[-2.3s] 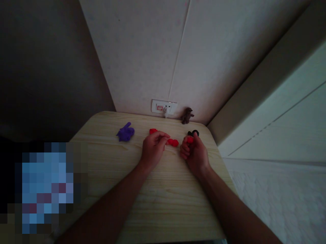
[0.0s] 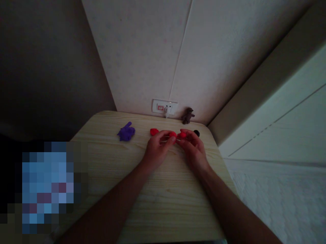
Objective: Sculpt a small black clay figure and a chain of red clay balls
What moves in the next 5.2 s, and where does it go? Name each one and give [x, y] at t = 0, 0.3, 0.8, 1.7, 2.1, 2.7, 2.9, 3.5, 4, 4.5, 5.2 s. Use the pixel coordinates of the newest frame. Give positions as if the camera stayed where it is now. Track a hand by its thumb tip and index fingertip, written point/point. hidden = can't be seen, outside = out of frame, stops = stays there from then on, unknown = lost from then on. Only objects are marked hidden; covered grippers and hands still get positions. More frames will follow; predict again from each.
left hand: [177, 136]/[175, 135] [176, 138]/[174, 134] [178, 140]/[175, 135] [176, 141]/[174, 134] [175, 140]/[175, 133] [177, 143]/[175, 135] [176, 142]/[176, 136] [176, 142]/[175, 137] [175, 142]/[176, 137] stops
right hand: [180, 140]/[183, 131] [187, 134]/[184, 131] [184, 136]/[183, 133] [179, 138]/[178, 137] [178, 138]/[177, 137] [179, 138]/[178, 138] [178, 138]/[178, 139] [177, 139]/[177, 138] stops

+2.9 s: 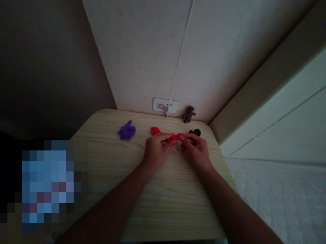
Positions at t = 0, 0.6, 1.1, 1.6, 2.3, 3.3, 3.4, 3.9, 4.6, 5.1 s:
small red clay ball: [180, 136] [180, 136] [180, 137] [180, 138] [180, 137] [177, 138] [177, 138] [178, 137] [173, 132] [173, 132]
left hand: [177, 140]/[177, 135] [177, 141]/[176, 135] [176, 141]/[177, 136] [176, 142]/[176, 136] [174, 140]/[177, 135] [172, 139]/[175, 134] [173, 139]/[175, 133] [174, 138]/[177, 133] [171, 135]/[173, 132] [171, 135]/[172, 132]
right hand: [179, 137]/[179, 137] [178, 138]/[178, 137] [178, 139]/[178, 136] [177, 140]/[177, 137] [177, 139]/[177, 137] [176, 142]/[176, 137] [175, 142]/[176, 138] [177, 139]/[178, 134] [63, 188]/[58, 170] [94, 167]/[84, 151]

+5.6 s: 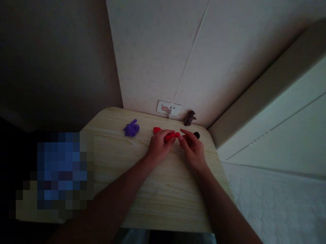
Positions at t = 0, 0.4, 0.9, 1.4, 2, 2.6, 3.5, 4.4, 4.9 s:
right hand: [179, 138]/[179, 131] [178, 140]/[178, 137] [178, 140]/[178, 137] [178, 140]/[177, 137] [177, 142]/[176, 137] [179, 140]/[179, 136] [180, 139]/[180, 135] [180, 139]/[180, 135] [181, 139]/[184, 129]

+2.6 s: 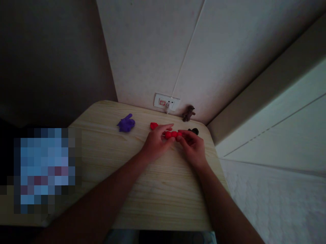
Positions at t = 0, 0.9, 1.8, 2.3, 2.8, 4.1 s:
small red clay ball: [179, 135] [180, 134] [181, 134] [181, 130] [182, 129] [178, 143]
left hand: [174, 138]/[175, 126] [175, 136]/[173, 128] [177, 137]/[174, 130] [177, 135]/[172, 127] [177, 133]/[173, 127] [156, 130]/[156, 121]
right hand: [177, 136]/[177, 132] [178, 136]/[178, 131] [178, 136]/[178, 131] [179, 135]/[183, 125] [180, 134]/[183, 124] [171, 142]/[174, 141]

